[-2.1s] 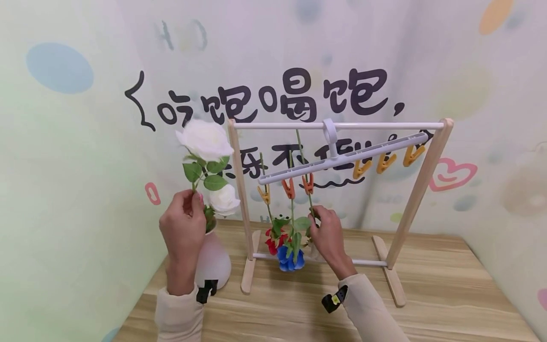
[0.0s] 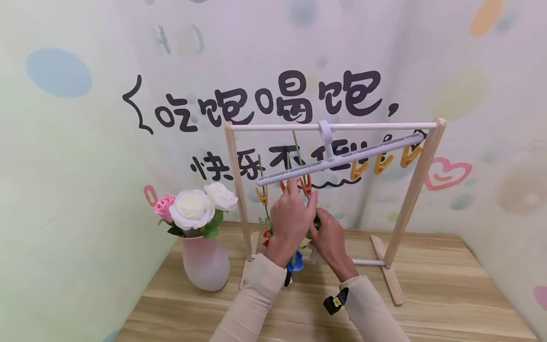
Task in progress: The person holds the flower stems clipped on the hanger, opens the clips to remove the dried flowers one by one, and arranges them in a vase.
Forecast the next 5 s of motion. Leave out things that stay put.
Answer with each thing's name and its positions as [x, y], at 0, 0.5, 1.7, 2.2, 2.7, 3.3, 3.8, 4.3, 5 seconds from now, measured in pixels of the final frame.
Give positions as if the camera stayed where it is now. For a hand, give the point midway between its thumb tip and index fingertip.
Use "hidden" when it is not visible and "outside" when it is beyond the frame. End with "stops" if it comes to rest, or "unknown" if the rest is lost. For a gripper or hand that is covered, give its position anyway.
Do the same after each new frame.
pale pink rose: [311, 253] [311, 253] hidden [389, 265] [391, 266] [394, 267] [383, 245] [368, 234] [331, 212]
left hand: [306, 185] [308, 181] [304, 183] [296, 195] [319, 241] [318, 252] [316, 251] [308, 259] [287, 254]
right hand: [308, 216] [308, 216] [330, 229] [348, 239] [352, 246] [353, 248] [341, 242] [331, 240] [329, 229]

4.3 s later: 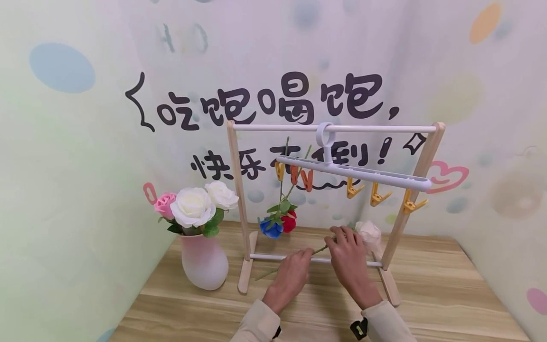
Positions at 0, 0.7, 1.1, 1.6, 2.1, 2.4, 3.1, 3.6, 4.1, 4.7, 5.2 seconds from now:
pale pink rose: [367, 236] [331, 212] [310, 193] [283, 141] [219, 83] [202, 87] [203, 123] [210, 173] [210, 196] [211, 209] [211, 209]
blue rose: [272, 226] [272, 226] [272, 226] [272, 226] [272, 226] [272, 226] [272, 226] [272, 226] [272, 226] [264, 238] [265, 249]
left hand: [307, 259] [286, 254] [276, 246] [261, 216] [215, 175] [202, 173] [200, 191] [197, 203] [191, 218] [177, 220] [265, 203]
right hand: [330, 241] [329, 229] [327, 229] [320, 230] [321, 231] [320, 232] [310, 222] [296, 211] [286, 199] [282, 198] [280, 204]

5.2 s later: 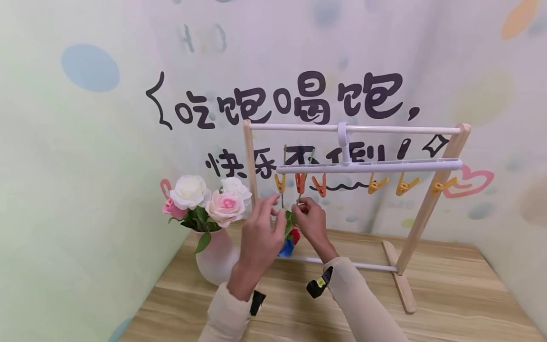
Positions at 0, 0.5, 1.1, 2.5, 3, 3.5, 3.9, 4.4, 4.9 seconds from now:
blue rose: [286, 247] [287, 254] [297, 261] [386, 243] [376, 232] [362, 227] [340, 216] [320, 201] [253, 155]
left hand: [280, 202] [297, 191] [297, 193] [317, 236] [320, 249] [309, 253] [295, 255] [279, 247] [248, 222]
right hand: [293, 203] [292, 208] [295, 212] [331, 241] [327, 243] [318, 245] [323, 230] [342, 224] [334, 227]

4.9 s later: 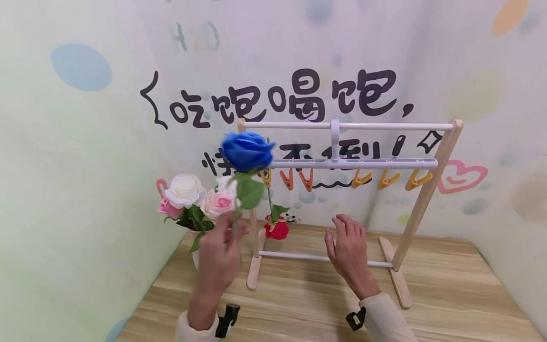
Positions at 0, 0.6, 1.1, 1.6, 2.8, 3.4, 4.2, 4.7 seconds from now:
blue rose: [247, 154] [121, 137] [135, 140] [161, 156] [180, 187] [185, 184] stops
red rose: [276, 229] [276, 229] [276, 229] [276, 229] [272, 227] [272, 229] [282, 250] [287, 255]
left hand: [242, 220] [174, 192] [178, 194] [189, 202] [208, 223] [198, 225] [268, 204] [271, 193]
right hand: [330, 224] [327, 224] [310, 217] [290, 209] [268, 203] [265, 204] [266, 216] [268, 217]

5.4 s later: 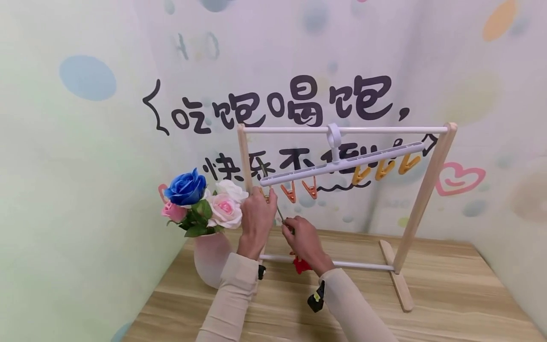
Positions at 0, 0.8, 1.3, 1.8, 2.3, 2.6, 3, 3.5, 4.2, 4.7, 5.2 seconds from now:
red rose: [302, 264] [356, 258] [368, 251] [366, 232] [352, 214] [336, 206] [320, 194] [291, 176] [162, 127] [116, 128] [133, 147]
left hand: [267, 194] [289, 221] [309, 236] [309, 241] [304, 243] [298, 238] [294, 233] [267, 219] [186, 178] [168, 176] [176, 182]
right hand: [282, 227] [309, 234] [320, 239] [319, 241] [319, 232] [346, 221] [396, 213] [413, 216] stops

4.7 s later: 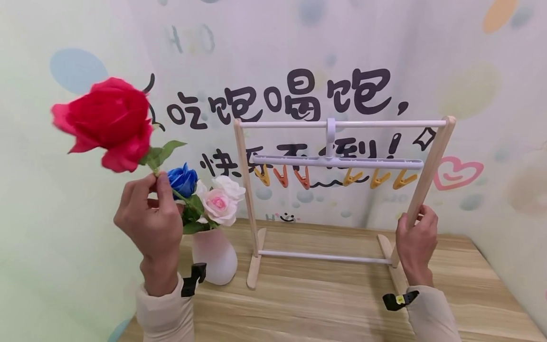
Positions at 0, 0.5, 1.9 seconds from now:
red rose: [108, 124] [126, 145] hidden

